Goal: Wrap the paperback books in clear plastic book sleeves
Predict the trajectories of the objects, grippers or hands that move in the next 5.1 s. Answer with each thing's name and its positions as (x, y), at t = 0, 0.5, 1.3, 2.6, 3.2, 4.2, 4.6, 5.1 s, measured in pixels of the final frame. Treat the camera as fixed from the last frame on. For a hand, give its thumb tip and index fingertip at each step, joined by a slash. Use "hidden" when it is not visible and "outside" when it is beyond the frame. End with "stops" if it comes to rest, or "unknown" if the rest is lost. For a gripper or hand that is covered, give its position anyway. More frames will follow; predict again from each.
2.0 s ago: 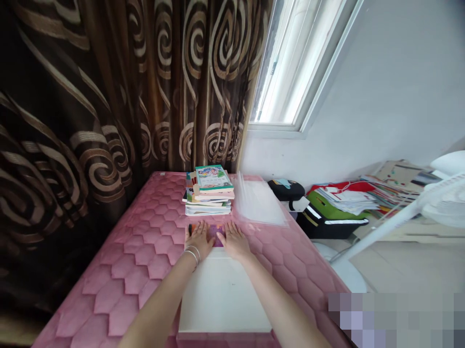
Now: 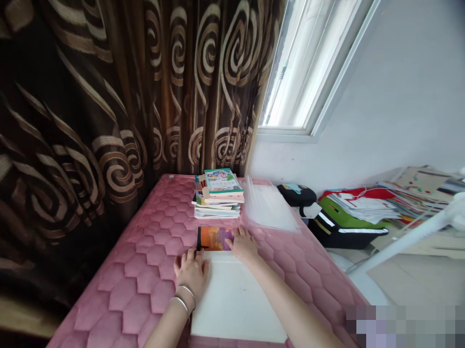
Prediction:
left hand: (205, 261)/(203, 250) (204, 260)/(203, 251) (204, 259)/(203, 251) (256, 257)/(243, 241) unknown
right hand: (227, 238)/(235, 229) (198, 226)/(209, 223) (197, 226)/(206, 227) (246, 237)/(254, 242) (248, 241)/(255, 245) (246, 233)/(253, 239) (246, 225)/(252, 232) (228, 228)/(228, 227)

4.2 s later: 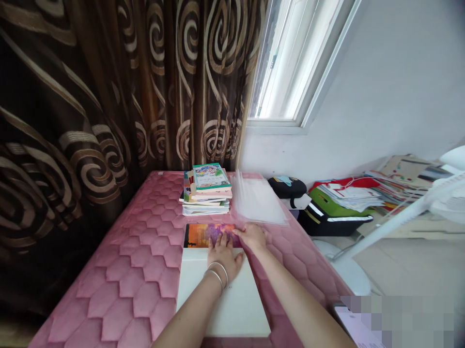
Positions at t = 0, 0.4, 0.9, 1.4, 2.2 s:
left hand: (242, 252)/(231, 237) (240, 251)/(232, 237) (199, 238)/(205, 230) (199, 236)/(200, 223) (199, 241)/(200, 223)
right hand: (234, 229)/(241, 234) (234, 220)/(241, 227) (216, 225)/(216, 223) (221, 232)/(225, 225) unknown

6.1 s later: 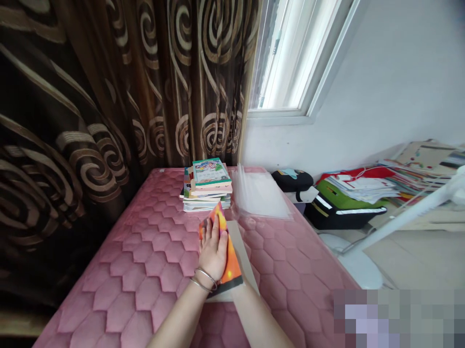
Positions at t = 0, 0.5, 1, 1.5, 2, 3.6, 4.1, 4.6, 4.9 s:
orange and purple paperback book: (227, 257) (228, 259) (229, 259) (226, 260) (222, 257) (217, 255) stops
left hand: (223, 231)/(216, 217) (241, 245)/(230, 226) (237, 253)/(227, 232) (199, 251)/(198, 238) (200, 245)/(205, 229) (214, 280)/(211, 255) (213, 280)/(211, 255) (212, 280)/(211, 255) (219, 269)/(212, 253)

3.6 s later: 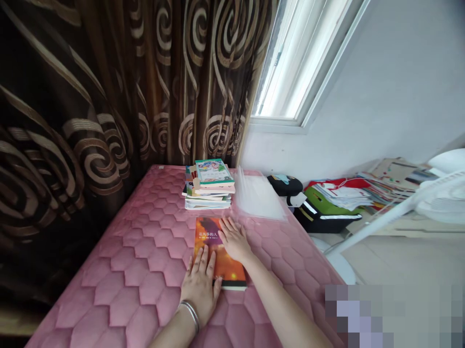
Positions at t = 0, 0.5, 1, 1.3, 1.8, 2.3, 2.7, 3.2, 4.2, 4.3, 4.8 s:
orange and purple paperback book: (219, 251) (218, 251) (220, 250) (219, 249) (208, 243) (216, 261) (213, 267) stops
clear plastic book sleeve: (219, 250) (218, 250) (220, 250) (219, 249) (210, 240) (216, 262) (213, 267) (214, 263) (210, 217) stops
left hand: (218, 275)/(214, 251) (216, 275)/(214, 251) (216, 275)/(214, 251) (225, 264)/(216, 249) (225, 265)/(231, 254) (205, 299)/(212, 304) (190, 238)/(196, 236) (192, 239)/(195, 237) (184, 232)/(185, 233) (184, 232)/(187, 232) (185, 231)/(190, 229)
right hand: (220, 232)/(218, 221) (234, 251)/(234, 246) (231, 256)/(230, 257) (232, 260)/(232, 254) (235, 257)/(222, 253) (247, 283)/(229, 281) (247, 297)/(228, 289) (241, 281)/(230, 285) (225, 195)/(224, 198) (226, 195)/(225, 194) (224, 317)/(213, 281)

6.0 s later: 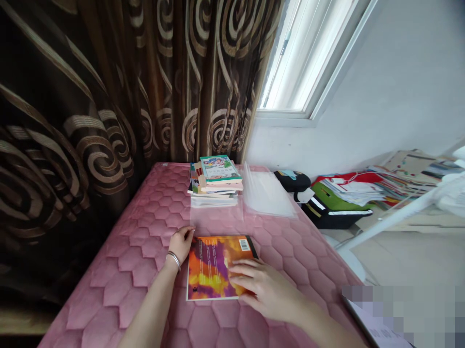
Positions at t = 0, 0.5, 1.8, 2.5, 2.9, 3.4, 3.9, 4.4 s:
left hand: (192, 230)/(196, 228) (205, 246)/(207, 238) unknown
right hand: (240, 292)/(227, 285) (245, 293)/(231, 285) (207, 258)/(203, 235) (207, 259)/(204, 236) (209, 255)/(204, 237) (240, 229)/(250, 215) (239, 229)/(248, 217) (247, 228)/(248, 220)

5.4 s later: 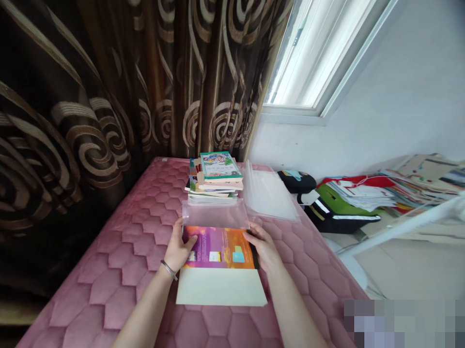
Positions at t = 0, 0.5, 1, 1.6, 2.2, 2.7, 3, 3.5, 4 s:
orange and purple paperback book: (220, 267) (220, 264) (220, 263) (220, 261) (220, 259) stops

